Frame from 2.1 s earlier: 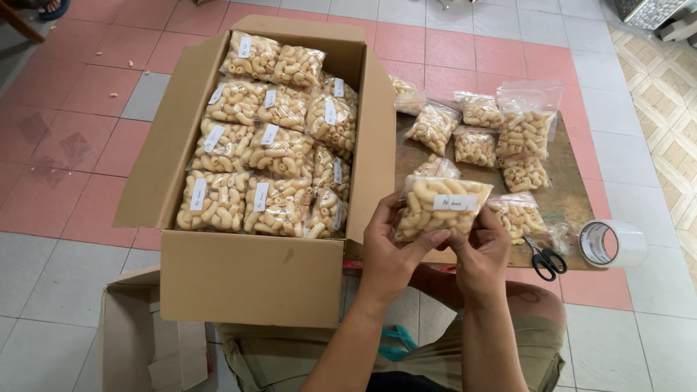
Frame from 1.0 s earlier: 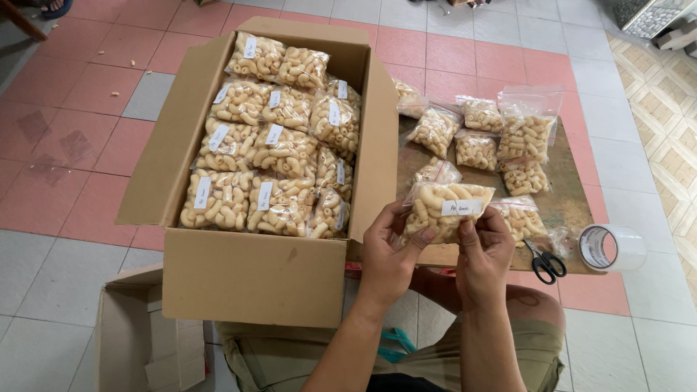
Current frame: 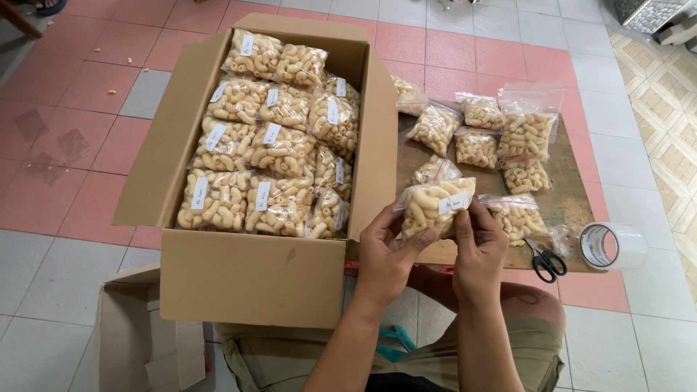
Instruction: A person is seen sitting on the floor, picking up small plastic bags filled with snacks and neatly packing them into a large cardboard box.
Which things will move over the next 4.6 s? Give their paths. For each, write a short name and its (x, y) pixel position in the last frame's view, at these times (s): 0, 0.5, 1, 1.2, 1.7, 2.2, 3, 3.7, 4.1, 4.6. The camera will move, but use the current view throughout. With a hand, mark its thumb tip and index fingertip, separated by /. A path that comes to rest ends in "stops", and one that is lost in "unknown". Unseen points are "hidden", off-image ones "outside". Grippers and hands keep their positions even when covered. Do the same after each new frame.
small labeled bag of macaroni snacks: (436, 207) (437, 206) (439, 209) (435, 209) (442, 209) (443, 208) (421, 197) (348, 154) (328, 125) (320, 44)
left hand: (438, 234)/(423, 201) (430, 225)/(420, 198) (427, 225)/(419, 198) (418, 222)/(412, 201) (433, 229)/(417, 215) (435, 229)/(415, 217) (425, 224)/(399, 211) (374, 187)/(336, 191) (339, 147)/(308, 161) (343, 73)/(298, 55)
right hand: (465, 214)/(460, 195) (454, 221)/(461, 200) (451, 224)/(462, 192) (447, 225)/(446, 206) (463, 221)/(465, 213) (460, 219)/(479, 190) (438, 207)/(458, 173) (384, 177)/(392, 134) (338, 176)/(364, 116) (335, 87)/(344, 28)

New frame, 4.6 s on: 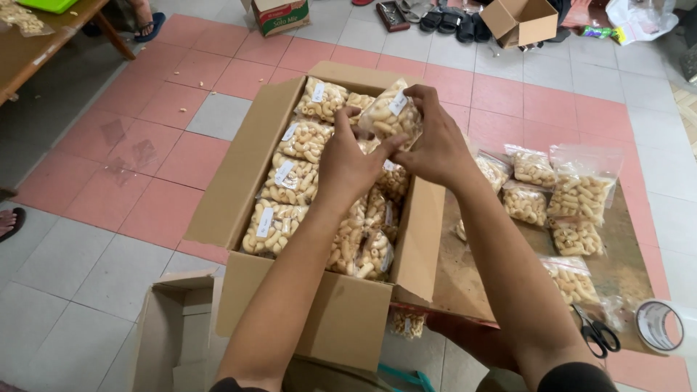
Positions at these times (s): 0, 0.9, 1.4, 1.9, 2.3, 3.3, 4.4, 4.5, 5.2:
small labeled bag of macaroni snacks: (390, 115) (389, 122) (388, 121) (381, 124) (384, 119) (405, 130) stops
small labeled bag of macaroni snacks: (571, 282) (571, 282) (571, 282) (571, 282) (571, 282) (571, 282) (561, 274) (555, 274) (528, 268)
left hand: (405, 137)/(361, 115) (379, 168)/(365, 169) (377, 174)/(363, 156) (376, 176)/(360, 156) (375, 176)/(360, 157) (370, 137)/(364, 133) (542, 296)/(520, 280) (548, 295)/(517, 274) (539, 295)/(504, 271)
right hand: (394, 147)/(409, 95) (399, 150)/(406, 117) (385, 128)/(386, 119) (383, 136)/(376, 116) (374, 135)/(366, 121) (447, 239)/(464, 209) (519, 282)/(542, 267) (518, 287)/(537, 266) (506, 287)/(530, 264)

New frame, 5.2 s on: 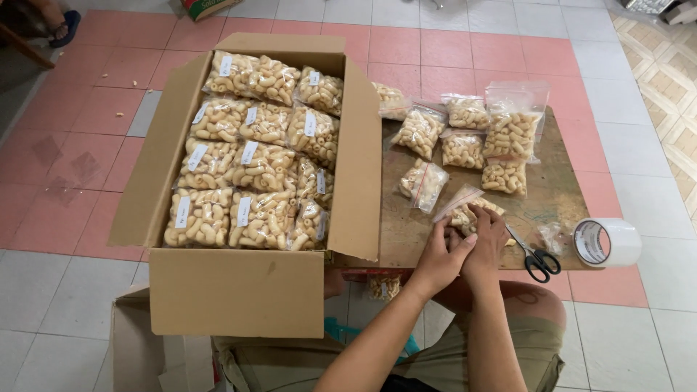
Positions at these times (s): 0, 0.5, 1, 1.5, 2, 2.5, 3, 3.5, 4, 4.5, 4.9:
small labeled bag of macaroni snacks: (470, 212) (470, 218) (473, 222) (448, 223) (438, 226) (432, 229) (440, 226) (434, 242) (431, 239) (438, 239) (448, 235)
left hand: (476, 235)/(449, 219) (459, 237)/(435, 219) (460, 235)/(431, 203) (437, 229)/(434, 228) (425, 228)/(429, 228) (432, 232)/(430, 238) (452, 253)/(436, 228) (445, 264)/(429, 221) (439, 252)/(402, 209) (438, 253)/(396, 197) (450, 268)/(433, 227)
right hand: (453, 234)/(472, 208) (451, 236)/(464, 227) (513, 215)/(499, 220) (466, 220)/(462, 233) (456, 226)/(449, 236) (447, 231)/(444, 230) (457, 221)/(454, 229) (444, 233)/(441, 227) (448, 246)/(440, 227) (453, 240)/(452, 226) (465, 233)/(468, 212)

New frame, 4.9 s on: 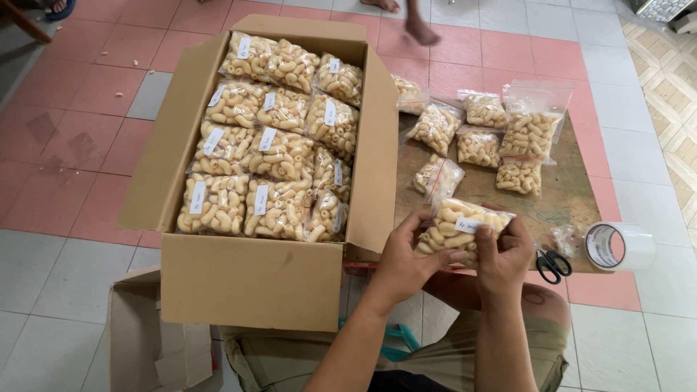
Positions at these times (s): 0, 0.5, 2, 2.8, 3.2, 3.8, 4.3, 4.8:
small labeled bag of macaroni snacks: (462, 230) (456, 224) (449, 216) stops
left hand: (466, 262)/(449, 221) (460, 255)/(436, 216) (441, 231)/(426, 201) (438, 231)/(423, 205) (440, 230)/(424, 209) (447, 235)/(426, 211) (436, 226)/(424, 208) (444, 231)/(427, 210)
right hand: (482, 228)/(484, 208) (466, 231)/(473, 234) (460, 234)/(465, 217) (459, 232)/(457, 227) (460, 230)/(461, 225) (463, 232)/(467, 225) (466, 230)/(470, 220) (469, 226)/(471, 212)

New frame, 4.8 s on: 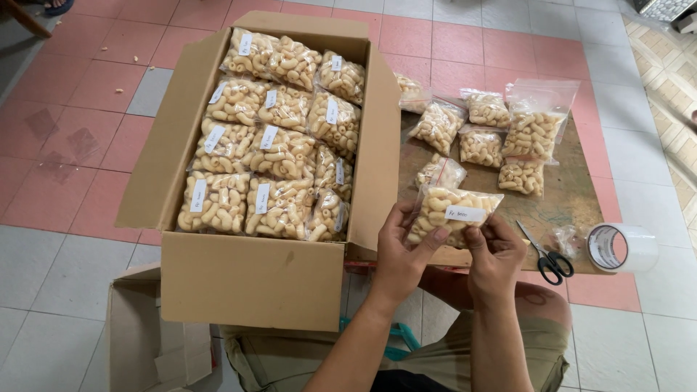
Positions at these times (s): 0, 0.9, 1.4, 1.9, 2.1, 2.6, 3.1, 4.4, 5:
right hand: (471, 226)/(473, 212) (456, 235)/(467, 218) (453, 236)/(469, 212) (465, 232)/(464, 218) stops

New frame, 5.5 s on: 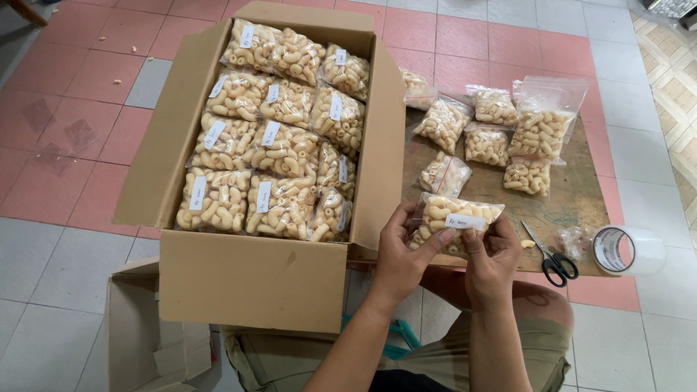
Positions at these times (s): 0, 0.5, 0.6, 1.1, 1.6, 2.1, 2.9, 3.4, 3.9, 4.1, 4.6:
small labeled bag of macaroni snacks: (455, 223) (455, 223) (454, 223) (455, 223) (451, 223) (452, 223) (454, 219) (454, 213) (444, 199) (420, 194) (375, 185)
left hand: (453, 236)/(435, 211) (454, 234)/(439, 214) (453, 233)/(439, 216) (452, 238)/(437, 219) (448, 231)/(433, 218) (457, 244)/(436, 219) (460, 246)/(433, 214) (453, 234)/(432, 209) (442, 234)/(418, 216) (421, 235)/(389, 228) (330, 210)/(291, 198)
right hand: (467, 229)/(473, 212) (466, 230)/(475, 211) (465, 229)/(474, 210) (465, 231)/(475, 211) (462, 227)/(470, 208) (468, 227)/(475, 208) (468, 227)/(467, 215) (464, 225)/(471, 212) (466, 213)/(475, 192) (450, 200)/(463, 182) (403, 181)/(416, 169)

